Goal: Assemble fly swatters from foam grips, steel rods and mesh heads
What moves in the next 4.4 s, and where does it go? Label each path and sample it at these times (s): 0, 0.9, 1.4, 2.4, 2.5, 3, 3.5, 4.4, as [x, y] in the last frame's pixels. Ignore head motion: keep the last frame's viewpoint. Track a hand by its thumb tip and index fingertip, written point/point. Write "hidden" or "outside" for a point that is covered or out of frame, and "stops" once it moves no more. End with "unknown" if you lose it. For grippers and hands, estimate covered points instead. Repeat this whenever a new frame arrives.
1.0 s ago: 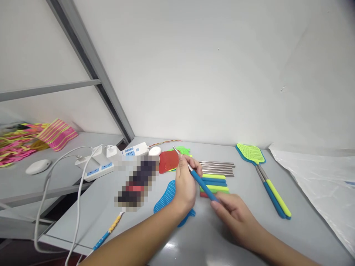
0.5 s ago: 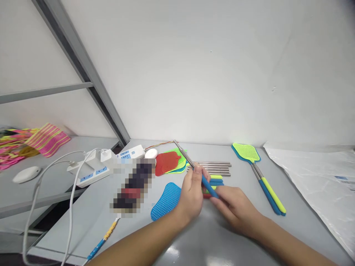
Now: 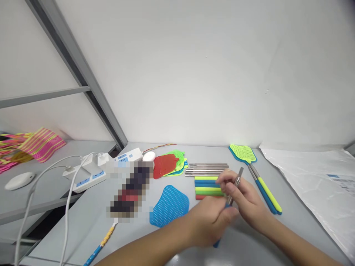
telescopic steel rod with blue foam grip: [229, 205] [258, 176] [256, 171] [251, 171] [250, 171] [258, 172] [249, 188] [247, 178]
left hand: [237, 207]/[230, 224] [243, 225]/[240, 236] [244, 235]/[236, 243] [248, 242]/[239, 245] [248, 242]/[239, 245] [248, 242]/[241, 244] [242, 218]/[230, 225] [246, 227]/[235, 230]
right hand: [227, 184]/[221, 187] [280, 142]/[273, 165] [279, 145]/[266, 167] [253, 150]/[254, 172] [251, 151]/[252, 172] [266, 150]/[264, 171] [259, 151]/[261, 170] [251, 156]/[242, 171]

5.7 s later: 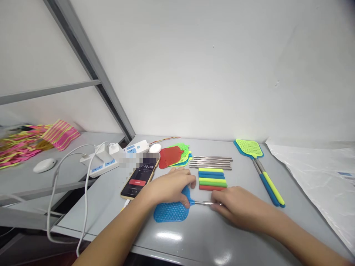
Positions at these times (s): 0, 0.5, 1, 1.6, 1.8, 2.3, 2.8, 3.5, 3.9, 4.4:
telescopic steel rod with blue foam grip: [221, 204] [219, 199] [223, 187] [225, 185] [228, 180] [234, 174] [235, 167] [215, 181] [217, 178] [219, 176]
blue mesh swatter head: [173, 206] [174, 217] [177, 197] [179, 194] [180, 186] [184, 176] [189, 144] [180, 141] stops
left hand: [190, 207]/[194, 190] [193, 209]/[188, 199] [197, 189]/[196, 188] [201, 187]/[195, 180] [206, 184]/[201, 175] [211, 159]/[208, 153] [180, 154]/[199, 146] [189, 144]/[194, 145] [191, 145]/[196, 146] [192, 145]/[200, 150]
right hand: [215, 204]/[224, 211] [213, 202]/[219, 206] [220, 189]/[217, 190] [224, 186]/[223, 190] [227, 183]/[227, 187] [228, 174]/[227, 175] [228, 167]/[229, 169] [213, 176]/[210, 190] [214, 176]/[217, 190] [217, 175]/[216, 186]

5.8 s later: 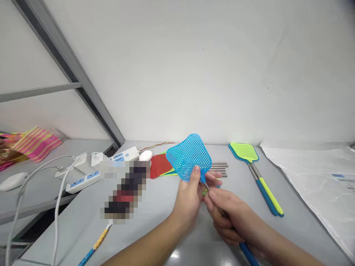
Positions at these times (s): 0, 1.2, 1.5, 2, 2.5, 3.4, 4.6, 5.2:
telescopic steel rod with blue foam grip: [223, 214] [211, 194] [214, 190] [213, 187] [211, 191] [216, 189] [219, 189] [207, 186]
blue mesh swatter head: [189, 157] [175, 152] [177, 148] [175, 145] [175, 149] [175, 155] [182, 156] [145, 136]
left hand: [197, 167]/[214, 179] [186, 158]/[197, 167] [198, 168]/[211, 175] [196, 164]/[207, 173] [185, 160]/[199, 163] [185, 161]/[193, 165] [204, 169]/[214, 172] [170, 152]/[181, 157]
right hand: [210, 190]/[212, 208] [207, 191]/[207, 208] [209, 185]/[213, 203] [208, 189]/[211, 200] [209, 191]/[208, 205] [212, 191]/[214, 203] [213, 187]/[206, 187] [212, 192]/[216, 203]

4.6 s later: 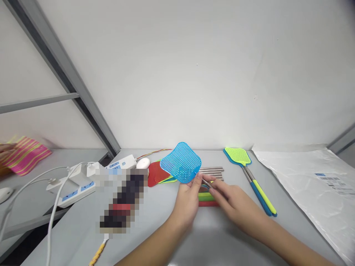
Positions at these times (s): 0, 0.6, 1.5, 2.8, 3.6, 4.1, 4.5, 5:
telescopic steel rod with blue foam grip: [217, 192] [206, 190] [194, 176] [178, 178] [173, 174] [166, 169] [165, 169] [161, 166]
blue mesh swatter head: [181, 163] [146, 144] [100, 144] [43, 149] [27, 146] [6, 131] outside outside
left hand: [202, 174]/[212, 177] [170, 158]/[181, 164] [170, 165]/[183, 167] [187, 180]/[202, 183] [200, 179]/[211, 180] [178, 170]/[191, 174] [183, 170]/[196, 170] [199, 168]/[214, 174]
right hand: [212, 190]/[205, 191] [211, 196]/[215, 207] [216, 187]/[223, 195] [216, 191]/[222, 199] [218, 189]/[220, 191] [218, 185]/[221, 190] [224, 183]/[227, 186] [225, 181]/[227, 185]

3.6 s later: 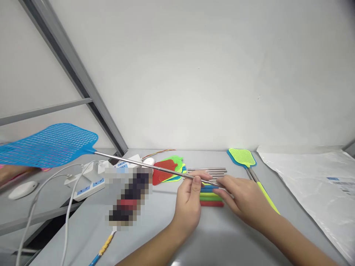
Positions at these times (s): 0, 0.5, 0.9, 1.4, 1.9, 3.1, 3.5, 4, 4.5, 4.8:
telescopic steel rod with blue foam grip: [175, 173] [168, 168] [167, 168] [163, 165] [160, 161] [173, 170] [176, 160] [182, 148] [182, 140] [183, 147]
blue mesh swatter head: [51, 146] [36, 133] [28, 140] [10, 133] [30, 133] hidden hidden hidden hidden [110, 105]
left hand: [199, 178]/[211, 180] [178, 169]/[191, 173] [183, 170]/[196, 170] [199, 168]/[214, 174] [183, 161]/[198, 164] [209, 173]/[201, 190] [209, 160]/[201, 180] [225, 151]/[219, 167] [209, 143]/[204, 153] [198, 144]/[201, 158]
right hand: [218, 189]/[220, 191] [218, 185]/[221, 190] [224, 183]/[227, 187] [225, 182]/[228, 186] [234, 176]/[234, 177] [249, 185]/[252, 189] [262, 177]/[267, 184] [281, 169]/[281, 175] [270, 171]/[268, 172] [267, 175]/[265, 174]

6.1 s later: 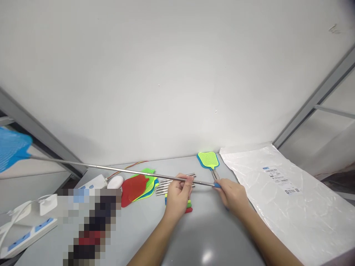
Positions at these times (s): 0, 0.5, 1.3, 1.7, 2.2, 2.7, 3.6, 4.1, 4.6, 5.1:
telescopic steel rod with blue foam grip: [145, 174] [153, 169] [154, 179] [156, 180] [165, 179] [177, 180] [186, 184] [187, 187] [200, 195] [194, 197]
blue mesh swatter head: [8, 148] [26, 139] [18, 168] [23, 167] [38, 169] [60, 176] [100, 179] [98, 182] [142, 185] [149, 175]
left hand: [192, 178]/[191, 183] [180, 176]/[183, 183] [162, 170]/[157, 184] [167, 172]/[167, 186] [158, 169]/[157, 185] [131, 168]/[137, 180] [137, 171]/[147, 177] [114, 175]/[127, 169] [156, 181]/[173, 178] [166, 177]/[181, 174]
right hand: [217, 186]/[215, 185] [215, 187]/[213, 185] [218, 187]/[217, 185] [218, 188]/[216, 187] [222, 186]/[222, 185] [225, 184]/[226, 184] [219, 187]/[220, 185] [218, 190]/[218, 187] [204, 197]/[207, 196] [193, 200]/[190, 198]

